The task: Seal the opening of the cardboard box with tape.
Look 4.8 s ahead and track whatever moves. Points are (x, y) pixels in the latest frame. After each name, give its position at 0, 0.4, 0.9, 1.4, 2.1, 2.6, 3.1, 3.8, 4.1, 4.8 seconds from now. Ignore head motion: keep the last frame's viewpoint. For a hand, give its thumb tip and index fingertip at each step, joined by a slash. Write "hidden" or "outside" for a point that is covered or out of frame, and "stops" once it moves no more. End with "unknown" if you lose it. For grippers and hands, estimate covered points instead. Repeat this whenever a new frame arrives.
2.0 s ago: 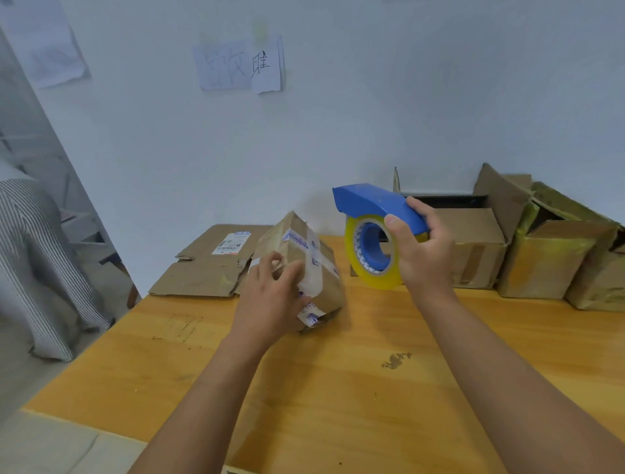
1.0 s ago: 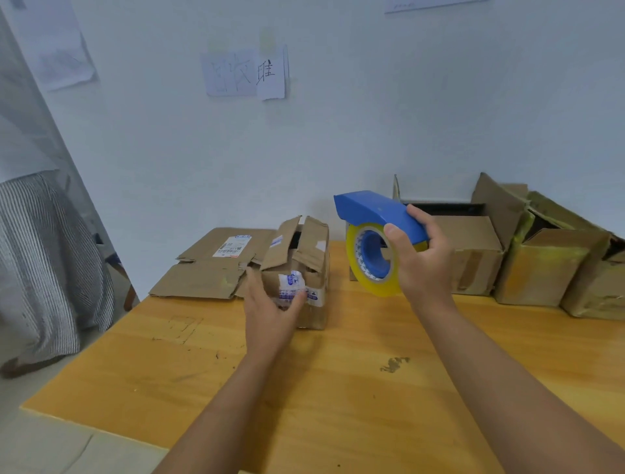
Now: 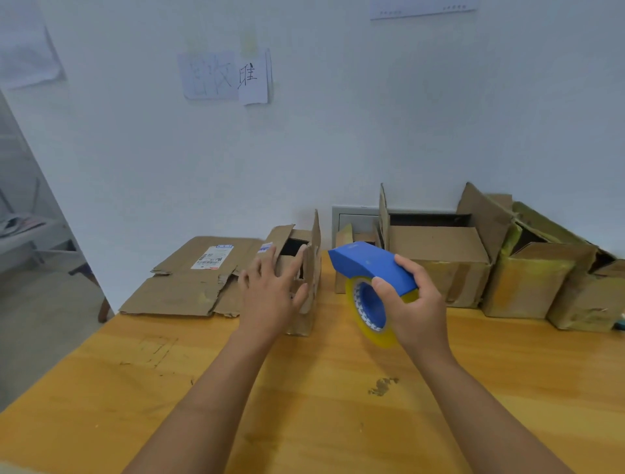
small cardboard box with blue-printed white tape: (293, 274) (295, 274) (295, 275) (281, 275) (278, 293) (272, 269) (270, 267) (267, 252) (277, 273) (295, 283)
blue tape dispenser with yellow tape roll: (374, 291) (376, 291) (374, 322) (399, 339) (401, 344) stops
left hand: (305, 282)/(300, 246) (301, 290)/(293, 262) (308, 283)/(284, 252) (260, 268)/(245, 259) (237, 282)/(223, 257) (210, 260)/(211, 273) (200, 266)/(213, 277) (252, 296)/(253, 266) (287, 325)/(289, 292) (292, 320)/(250, 274)
right hand: (380, 282)/(394, 257) (380, 279)/(395, 256) (356, 344)/(362, 312) (350, 340)/(369, 294) (343, 250)/(346, 270) (334, 253)/(336, 249) (336, 254)/(336, 259) (323, 253)/(330, 246) (286, 286)/(312, 252) (313, 311)/(323, 282)

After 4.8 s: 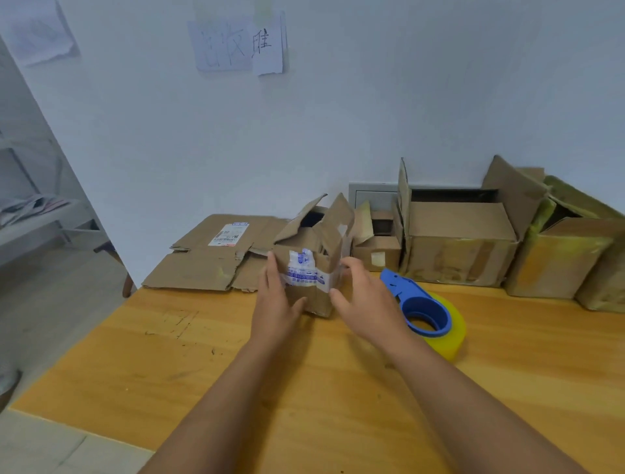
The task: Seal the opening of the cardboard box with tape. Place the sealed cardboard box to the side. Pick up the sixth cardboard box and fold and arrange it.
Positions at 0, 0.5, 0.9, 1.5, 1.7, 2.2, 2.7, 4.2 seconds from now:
small cardboard box with blue-printed white tape: (312, 259) (318, 232) (330, 223) stops
larger cardboard box with white shipping label: (213, 253) (213, 253) (213, 253) (219, 252) (219, 252) (220, 250) (223, 254) (283, 248)
left hand: (309, 295)/(268, 249) (323, 259)/(276, 232) (335, 249)/(298, 223) (241, 277)/(225, 270) (240, 275)/(221, 270) (208, 264)/(209, 277) (133, 272)/(146, 286) (189, 260)/(177, 252)
right hand: (331, 286)/(341, 258) (363, 298)/(373, 274) (363, 298)/(371, 280) (278, 317)/(284, 291) (274, 320)/(283, 301) (278, 317)/(285, 298) (252, 264)/(294, 218) (329, 262)/(352, 238)

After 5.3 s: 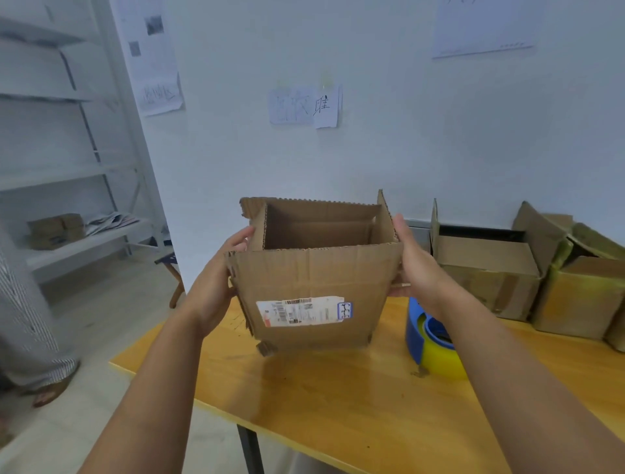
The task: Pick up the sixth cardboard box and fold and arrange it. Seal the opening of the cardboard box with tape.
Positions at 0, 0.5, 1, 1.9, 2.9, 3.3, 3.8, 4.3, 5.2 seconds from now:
blue tape dispenser with yellow tape roll: (437, 340) (437, 340) (437, 340) (437, 340) (437, 340) (437, 340) (437, 340) (448, 328) (389, 248)
larger cardboard box with white shipping label: (315, 279) (318, 277) (304, 283) (307, 283) (311, 299) (310, 306) (316, 307) (329, 312) (358, 322)
left hand: (246, 239)/(258, 226) (243, 248)/(266, 248) (228, 235)/(265, 242) (252, 247)/(265, 240) (267, 272)/(251, 231) (264, 270)/(273, 261) (328, 304)/(307, 263) (336, 310)/(318, 264) (372, 313)/(336, 266)
right hand: (396, 212)/(377, 228) (397, 221)/(371, 231) (370, 245)/(366, 230) (347, 257)/(347, 243) (342, 272)/(359, 231) (347, 270)/(346, 268) (375, 260)/(368, 258) (419, 333)/(427, 295) (405, 224)/(397, 211)

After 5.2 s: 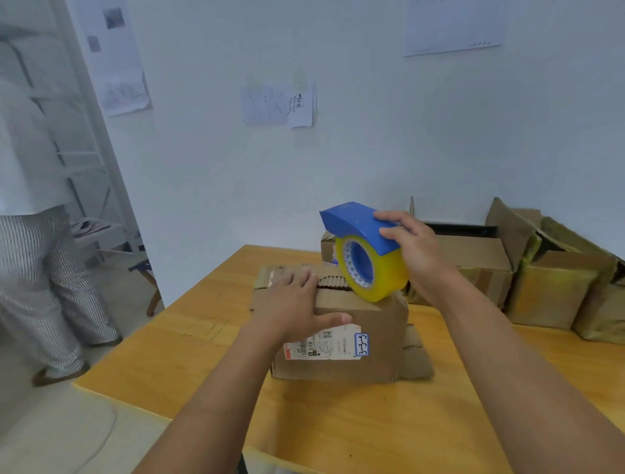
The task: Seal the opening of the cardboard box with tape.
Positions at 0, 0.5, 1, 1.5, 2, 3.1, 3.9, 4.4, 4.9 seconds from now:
blue tape dispenser with yellow tape roll: (365, 251) (355, 249) (338, 248) (326, 244) (320, 247) (332, 255) (331, 253) (332, 252) (338, 254)
larger cardboard box with white shipping label: (337, 327) (337, 326) (333, 324) (333, 322) (333, 322) (331, 326) (324, 324) (325, 319) (331, 321)
left hand: (350, 318)/(315, 270) (350, 318)/(314, 273) (289, 277)/(303, 273) (285, 242)/(292, 255) (270, 254)/(272, 255) (276, 291)/(275, 308) (301, 294)/(291, 264) (311, 291)/(304, 261) (310, 289)/(300, 269)
right hand: (381, 225)/(372, 214) (353, 236)/(363, 210) (354, 230)/(344, 207) (349, 230)/(336, 207) (329, 229)/(320, 208) (341, 227)/(323, 216) (333, 230)/(323, 213) (336, 220)/(328, 213) (335, 223)/(328, 214)

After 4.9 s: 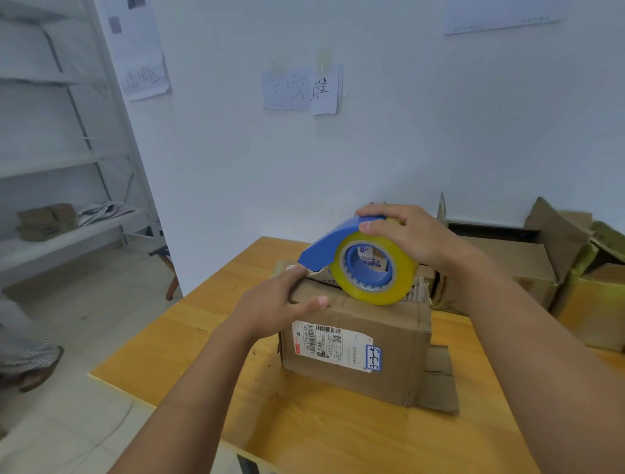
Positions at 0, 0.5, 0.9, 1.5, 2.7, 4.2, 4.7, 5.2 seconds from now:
blue tape dispenser with yellow tape roll: (364, 260) (356, 258) (401, 267) (399, 268) (431, 274) (518, 338) (508, 348) (513, 353)
larger cardboard box with white shipping label: (353, 337) (354, 338) (356, 338) (357, 338) (364, 341) (371, 330) (377, 333) (380, 334)
left hand: (330, 296)/(319, 271) (325, 296)/(322, 274) (326, 297)/(323, 266) (344, 301)/(333, 278) (377, 324)/(361, 277) (408, 325)/(412, 286) (413, 326)/(422, 288) (429, 313)/(419, 300)
right hand: (360, 223)/(353, 213) (354, 217)/(348, 211) (402, 221)/(392, 220) (387, 221)/(377, 224) (425, 225)/(415, 226) (539, 310)/(515, 286) (536, 326)/(511, 300) (503, 322)/(493, 306)

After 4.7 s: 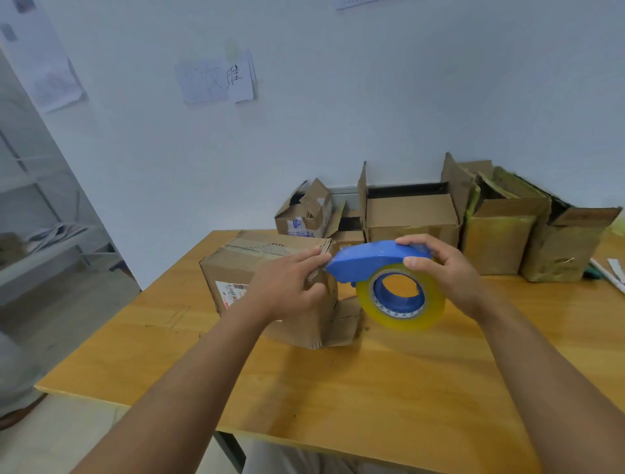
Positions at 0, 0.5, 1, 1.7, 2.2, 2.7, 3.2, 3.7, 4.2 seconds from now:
blue tape dispenser with yellow tape roll: (391, 282) (396, 286) (389, 302) (356, 257) (299, 238) (256, 226) (248, 228) (248, 227) (246, 222)
larger cardboard box with white shipping label: (273, 289) (273, 289) (271, 289) (256, 291) (240, 296) (234, 285) (235, 285) (233, 285) (227, 288)
left hand: (321, 281)/(332, 248) (336, 268)/(333, 259) (331, 267)/(336, 266) (297, 284)/(293, 251) (254, 292)/(252, 257) (239, 283)/(235, 264) (243, 288)/(233, 270) (237, 283)/(232, 268) (184, 225)/(221, 246)
right hand: (405, 260)/(393, 243) (385, 262)/(379, 251) (365, 270)/(366, 264) (357, 218)/(363, 208) (306, 204)/(310, 189) (264, 194)/(264, 179) (259, 197)/(251, 183) (252, 197)/(252, 186) (259, 191)/(254, 179)

